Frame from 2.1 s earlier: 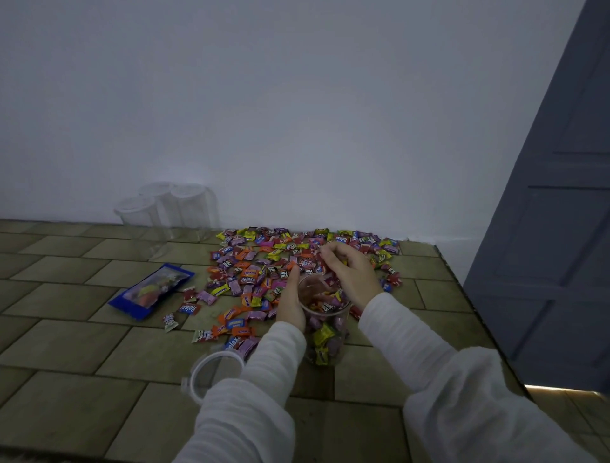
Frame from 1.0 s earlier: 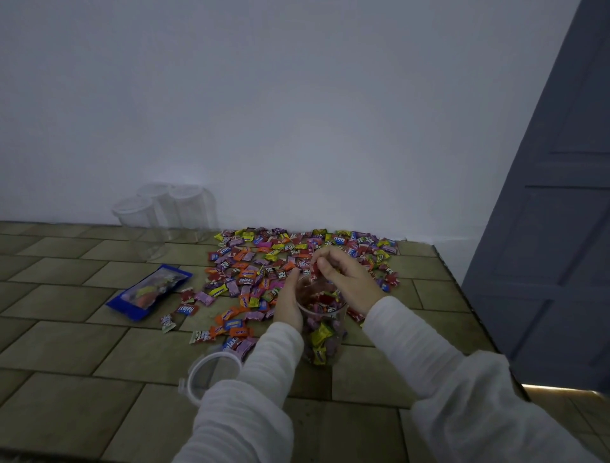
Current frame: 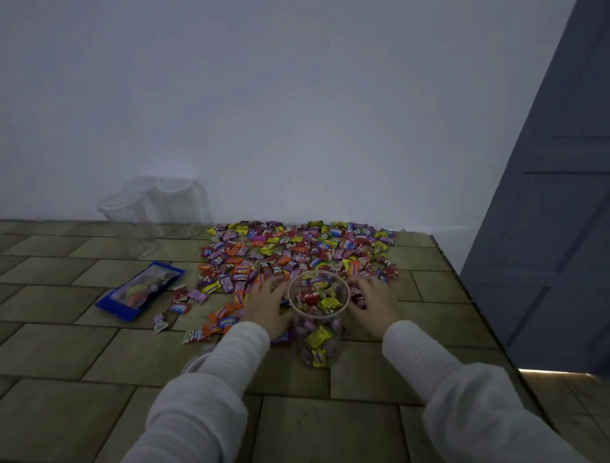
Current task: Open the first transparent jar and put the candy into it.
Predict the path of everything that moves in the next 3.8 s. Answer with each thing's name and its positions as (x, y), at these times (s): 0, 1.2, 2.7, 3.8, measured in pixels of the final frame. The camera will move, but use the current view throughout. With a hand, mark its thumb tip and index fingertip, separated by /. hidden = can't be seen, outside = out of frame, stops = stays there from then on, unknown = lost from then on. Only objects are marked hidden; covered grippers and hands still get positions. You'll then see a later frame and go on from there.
handful of wrapped candies: hidden (287, 268) (295, 246) (313, 296)
handful of wrapped candies: hidden (346, 266) (337, 247) (338, 256)
left hand: (296, 306)/(292, 280) (304, 277)/(294, 269) (304, 247)/(303, 245) (282, 260)/(321, 278)
right hand: (341, 301)/(345, 283) (342, 269)/(344, 262) (340, 224)/(346, 223) (338, 230)/(337, 234)

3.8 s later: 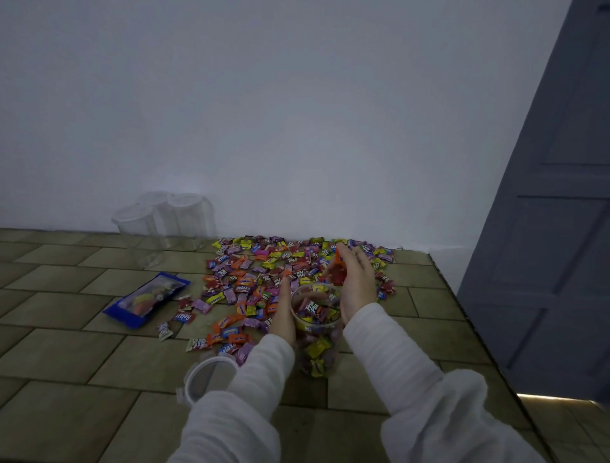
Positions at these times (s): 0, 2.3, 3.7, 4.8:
handful of wrapped candies: (337, 269) (315, 316) stops
handful of wrapped candies: hidden hidden (368, 247) (350, 253)
left hand: (284, 272)/(321, 290) (297, 286)/(308, 296) (343, 247)/(336, 237) (341, 253)/(334, 246)
right hand: (338, 245)/(337, 249) (304, 287)/(302, 271) (364, 248)/(374, 241) (345, 252)/(350, 252)

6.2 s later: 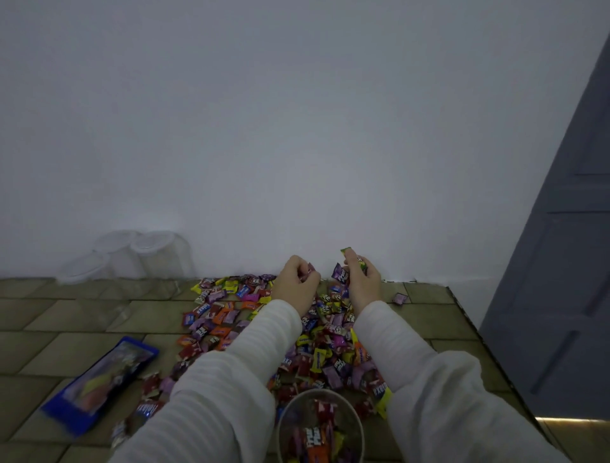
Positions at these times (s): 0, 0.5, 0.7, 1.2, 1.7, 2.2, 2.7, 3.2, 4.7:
handful of wrapped candies: (307, 272) (302, 293) (301, 309) (287, 374) (290, 372) (306, 396) (310, 417) (310, 417) hidden
handful of wrapped candies: (345, 270) (359, 287) (357, 297) (353, 368) (351, 370) (352, 360) (349, 362) (348, 366) (331, 378)
left hand: (314, 273)/(308, 276) (305, 273)/(315, 282) (305, 284)/(310, 302) (296, 360)/(300, 364) (317, 357)/(313, 359) (317, 366)/(315, 381) (286, 353)/(336, 383) (283, 352)/(327, 373) (296, 354)/(327, 371)
right hand: (348, 247)/(341, 263) (363, 260)/(353, 279) (358, 265)/(349, 287) (351, 324)/(345, 326) (359, 327)/(342, 334) (358, 316)/(342, 342) (350, 313)/(337, 341) (330, 341)/(339, 353) (316, 382)/(310, 382)

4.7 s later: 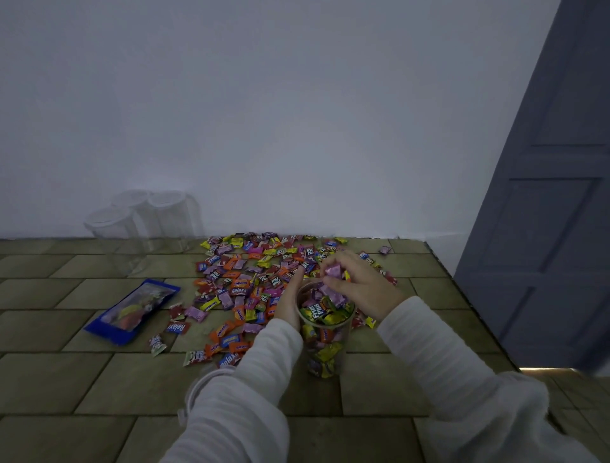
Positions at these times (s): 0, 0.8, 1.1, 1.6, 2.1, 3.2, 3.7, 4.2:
handful of wrapped candies: (334, 275) (314, 309) (312, 313) (326, 308) stops
handful of wrapped candies: hidden hidden hidden hidden hidden (346, 250) (352, 241) (356, 233)
left hand: (305, 267)/(328, 282) (304, 268)/(326, 282) (308, 271)/(326, 283) (322, 253)/(331, 264) (327, 247)/(333, 243) (325, 253)/(336, 244) (325, 230)/(331, 226) (321, 225)/(326, 230)
right hand: (323, 278)/(318, 276) (313, 312)/(306, 303) (313, 313)/(306, 304) (328, 246)/(326, 251) (360, 246)/(365, 239) (351, 255)/(353, 254) (349, 236)/(348, 230) (357, 227)/(356, 225)

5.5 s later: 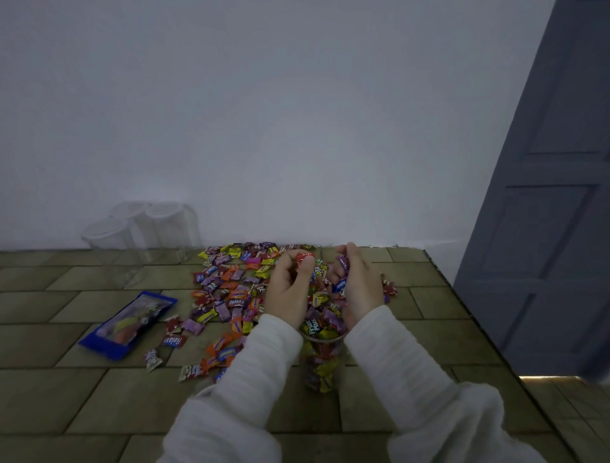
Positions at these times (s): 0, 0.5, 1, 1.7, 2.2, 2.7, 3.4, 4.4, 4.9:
handful of wrapped candies: (302, 261) (313, 271) (316, 294) (321, 316) hidden hidden hidden hidden hidden
handful of wrapped candies: (341, 269) (348, 272) (343, 273) (336, 271) (323, 294) (320, 304) (317, 318) (313, 326) (320, 316)
left hand: (314, 253)/(317, 256) (319, 270)/(325, 271) (284, 265)/(312, 276) (287, 274)/(318, 286) (290, 277)/(320, 286) (293, 281)/(325, 298) (293, 279)/(330, 297) (297, 284)/(324, 297) (296, 278)/(326, 294)
right hand: (348, 244)/(334, 254) (355, 248)/(343, 256) (355, 248)/(341, 257) (340, 248)/(327, 255) (310, 268)/(303, 267) (299, 314)/(295, 304) (314, 317)/(304, 301) (302, 319)/(302, 325) (310, 292)/(307, 287)

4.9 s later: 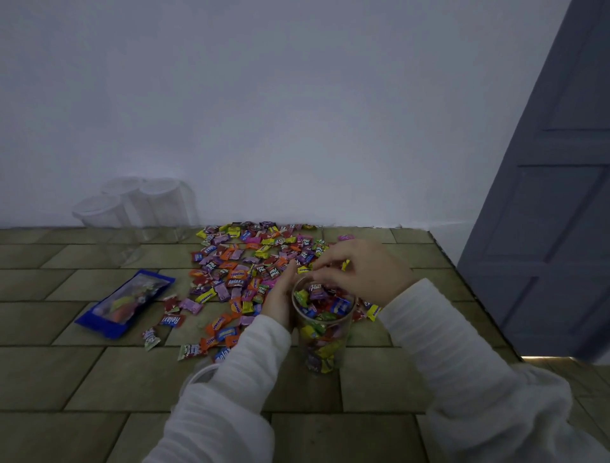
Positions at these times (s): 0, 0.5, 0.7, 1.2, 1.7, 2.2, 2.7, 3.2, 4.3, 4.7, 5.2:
handful of wrapped candies: hidden hidden hidden hidden (317, 230) (311, 231) (298, 225) (294, 247) (325, 299) hidden hidden
handful of wrapped candies: hidden hidden hidden (344, 243) (342, 240) (347, 227) (341, 227) (336, 247) (331, 263) (312, 290) (316, 296)
left hand: (297, 257)/(329, 274) (320, 246)/(323, 246) (324, 241)/(325, 237) (320, 250)/(326, 239) (317, 238)/(321, 233) (313, 233)/(310, 229) (302, 223)/(297, 218) (290, 239)/(292, 229) (292, 266)/(316, 275) (297, 267)/(317, 272) (290, 267)/(320, 277)
right hand: (312, 272)/(309, 266) (348, 244)/(347, 243) (346, 238)/(344, 234) (345, 251)/(338, 242) (345, 243)/(338, 232) (344, 227)/(339, 216) (339, 224)/(331, 213) (339, 241)/(329, 224) (332, 260)/(325, 239) (318, 283)/(312, 266) (318, 294)/(313, 288)

